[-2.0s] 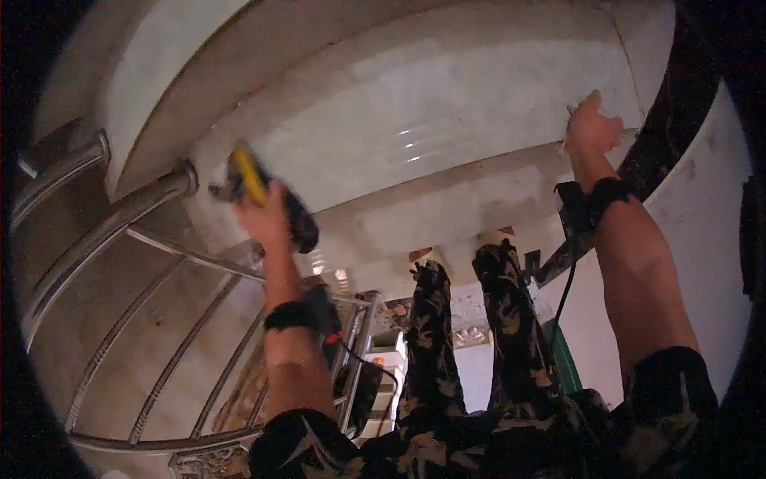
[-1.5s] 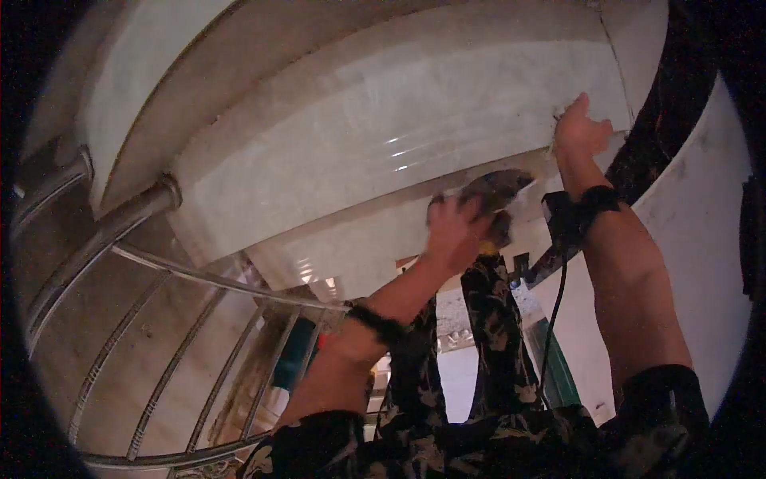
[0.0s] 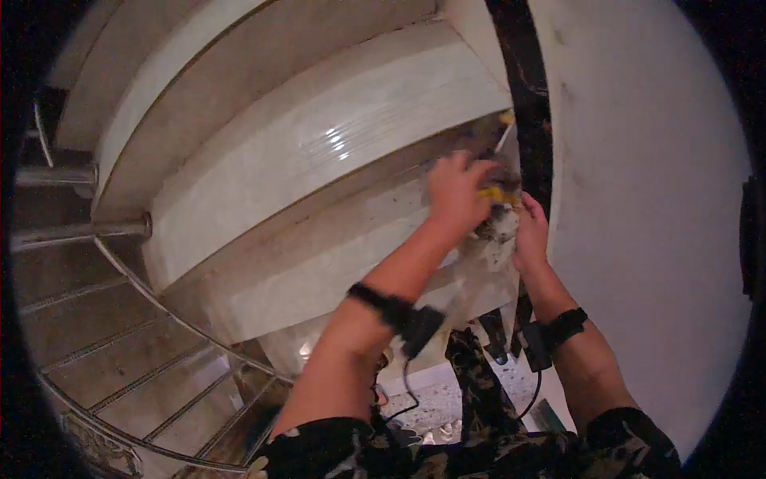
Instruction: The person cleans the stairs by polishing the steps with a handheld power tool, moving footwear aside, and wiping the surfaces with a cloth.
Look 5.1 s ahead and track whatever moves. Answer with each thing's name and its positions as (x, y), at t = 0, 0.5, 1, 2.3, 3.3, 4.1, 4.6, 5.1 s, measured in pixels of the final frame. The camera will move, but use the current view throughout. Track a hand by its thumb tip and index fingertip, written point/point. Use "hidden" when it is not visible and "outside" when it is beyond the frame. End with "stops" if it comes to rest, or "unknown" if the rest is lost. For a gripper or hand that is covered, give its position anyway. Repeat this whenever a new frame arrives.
dark patterned cloth with yellow trim: (488, 174) (260, 190) (257, 181) stops
off-white rag: (499, 230) (442, 105) (453, 71) (361, 119) (437, 74) (380, 150) (489, 176) (466, 157)
left hand: (483, 194)/(489, 164) (248, 179)/(225, 170) (254, 180)/(231, 169) (258, 178)/(235, 167) (257, 178)/(236, 167) (253, 175)/(230, 166) stops
right hand: (518, 204)/(519, 193) (441, 91)/(452, 67) (448, 45)/(445, 26) (350, 97)/(342, 89) (429, 73)/(416, 48) (317, 180)/(302, 161) (501, 185)/(508, 160) (461, 163)/(474, 140)

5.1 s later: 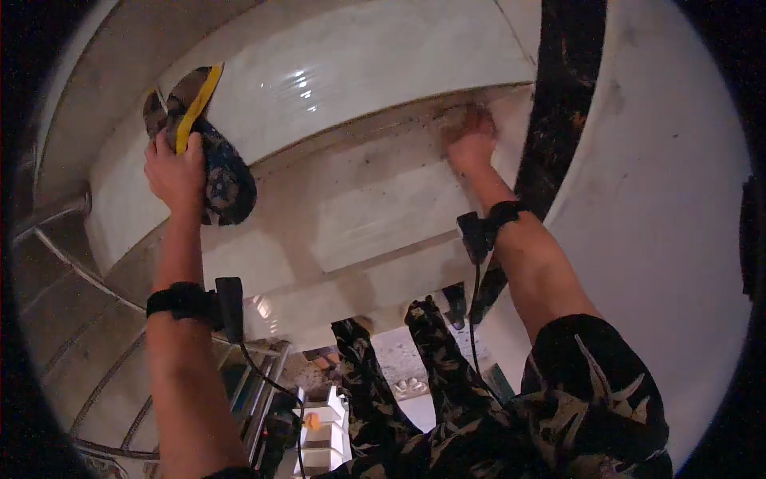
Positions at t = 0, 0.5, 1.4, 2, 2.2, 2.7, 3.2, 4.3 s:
dark patterned cloth with yellow trim: (203, 146) (212, 150) (173, 264) (263, 246) (207, 280) (275, 261) (186, 256) (154, 259)
off-white rag: (460, 126) (405, 176) (386, 186) (388, 192) (397, 193) (393, 192) (398, 188) (399, 191)
left hand: (193, 136)/(163, 130) (192, 131)/(168, 120) (155, 262)/(147, 266) (266, 247)/(250, 229) (203, 284)/(183, 273) (270, 261)/(252, 245) (177, 243)/(162, 240) (152, 259)/(132, 243)
right hand: (453, 132)/(472, 108) (412, 185)/(426, 161) (383, 185)/(396, 164) (384, 193)/(397, 172) (394, 193)/(406, 174) (389, 192)/(402, 172) (395, 194)/(406, 174) (397, 199)/(407, 177)

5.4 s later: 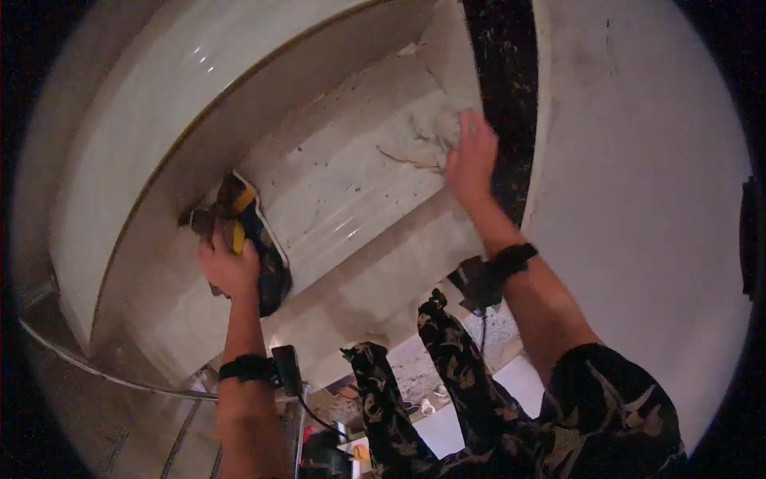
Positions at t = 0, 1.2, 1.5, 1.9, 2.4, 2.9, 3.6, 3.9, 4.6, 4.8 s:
dark patterned cloth with yellow trim: (245, 239) (241, 237) (240, 237) (242, 249) (225, 251) (340, 212) (267, 275) (309, 232) (415, 166) (451, 157)
off-white rag: (440, 146) (352, 98) (310, 155) (285, 175) (396, 152) (381, 180) (413, 172) (473, 238) (458, 288) (476, 289)
left hand: (244, 243)/(216, 222) (242, 242)/(213, 222) (242, 245)/(212, 224) (246, 247)/(219, 225) (215, 236)/(191, 228) (340, 208)/(326, 169) (289, 289)/(259, 272) (299, 241)/(274, 212) (409, 160)/(423, 129) (459, 159)/(475, 138)
right hand: (460, 150)/(467, 116) (348, 97)/(362, 76) (302, 161)/(300, 140) (257, 189)/(244, 178) (408, 142)/(404, 116) (392, 177)/(393, 142) (431, 183)/(426, 150) (487, 237)/(470, 227) (471, 284)/(457, 280) (489, 280)/(474, 278)

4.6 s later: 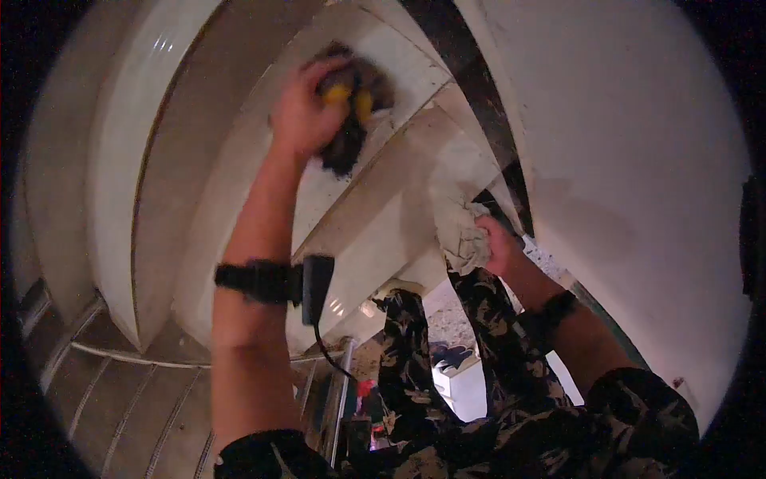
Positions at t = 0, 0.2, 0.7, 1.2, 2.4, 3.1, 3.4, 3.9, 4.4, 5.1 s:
dark patterned cloth with yellow trim: (349, 105) (406, 82) (305, 146) (322, 155) (230, 330) (272, 254) (335, 237) (362, 267) (415, 278) (228, 384)
off-white rag: (461, 228) (480, 227) (437, 208) (429, 215) (436, 220) (400, 258) (385, 285) (464, 260) (483, 380) (349, 234)
left hand: (341, 101)/(346, 64) (416, 82)/(429, 54) (283, 160)/(282, 114) (328, 171)/(325, 134) (217, 346)/(222, 339) (300, 272)/(281, 255) (366, 255)/(339, 234) (314, 292)/(312, 294) (402, 283)/(355, 240) (235, 401)/(224, 382)
right hand: (475, 222)/(460, 218) (494, 217)/(478, 214) (448, 189)/(432, 193) (441, 194)/(424, 196) (443, 194)/(430, 202) (405, 234)/(390, 240) (360, 250)/(357, 248) (448, 218)/(435, 209) (467, 309)/(405, 260) (340, 228)/(347, 203)

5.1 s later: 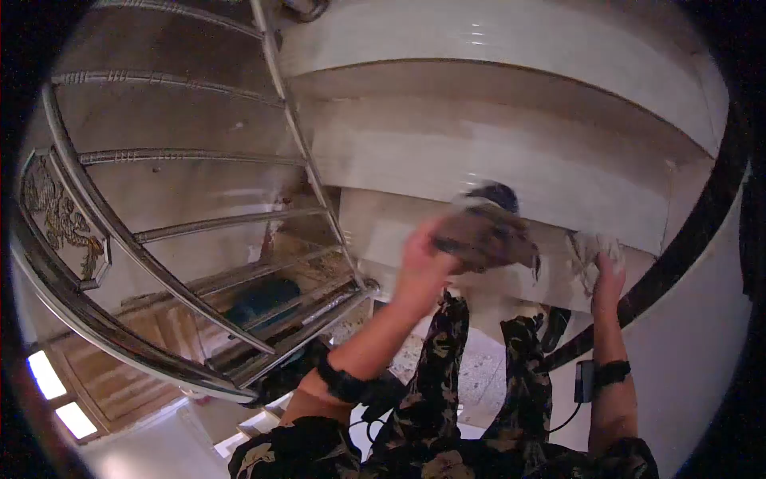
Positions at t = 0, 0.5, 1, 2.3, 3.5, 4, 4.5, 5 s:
dark patterned cloth with yellow trim: (485, 234) (344, 146) (395, 132) (476, 156) (487, 202) (536, 188) (586, 204) (623, 248)
off-white rag: (592, 257) (567, 171) (560, 166) (569, 192) (560, 327) (519, 318) (523, 305) (523, 305)
left hand: (462, 250)/(458, 223) (350, 151)/(328, 133) (392, 123)/(363, 111) (484, 137)/(480, 115) (497, 170)/(500, 151) (566, 161)/(569, 144) (611, 183)/(616, 169) (645, 246)/(652, 247)
right hand: (605, 253)/(606, 245) (556, 178)/(568, 161) (552, 175)/(566, 159) (557, 194)/(563, 179) (562, 341)/(564, 336) (534, 330)/(534, 326) (545, 322)/(544, 319) (554, 325)/(548, 328)

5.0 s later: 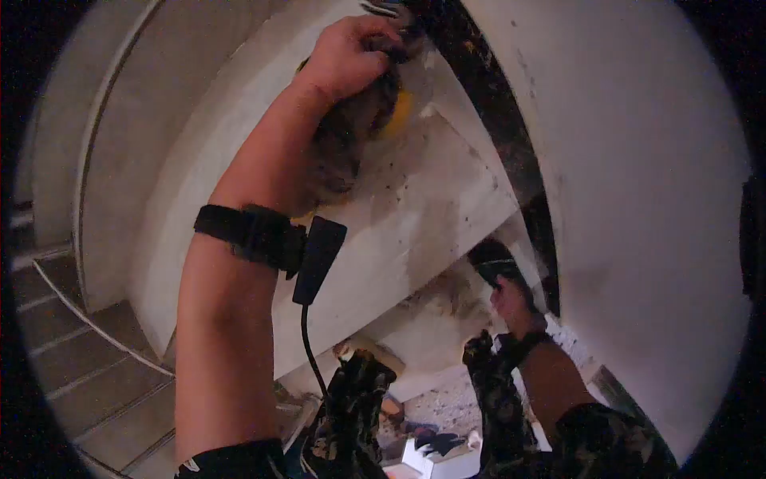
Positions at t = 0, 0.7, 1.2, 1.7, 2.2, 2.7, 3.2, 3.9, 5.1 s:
dark patterned cloth with yellow trim: (357, 114) (211, 194) (329, 112) (263, 227) (287, 239) (278, 234) (233, 215) (227, 200) (280, 313)
black shoe: (497, 266) (555, 337) (552, 344) (534, 354) (518, 356) (505, 328) (466, 364) (250, 60) hidden
black shoe: (525, 315) (525, 315) (525, 315) (525, 315) (525, 315) (530, 320) (546, 304) (246, 5) hidden
left hand: (378, 60)/(396, 44) (188, 148)/(170, 136) (370, 86)/(388, 64) (216, 196)/(213, 174) (229, 182)/(216, 160) (235, 182)/(233, 162) (200, 197)/(183, 164) (220, 198)/(199, 164) (279, 301)/(260, 285)
right hand: (498, 280)/(496, 289) (562, 366)/(564, 354) (559, 361)/(557, 358) (540, 370)/(541, 367) (526, 359)/(540, 354) (516, 335)/(519, 330) (537, 372)/(534, 350) (240, 25)/outside (235, 179)/(221, 157)

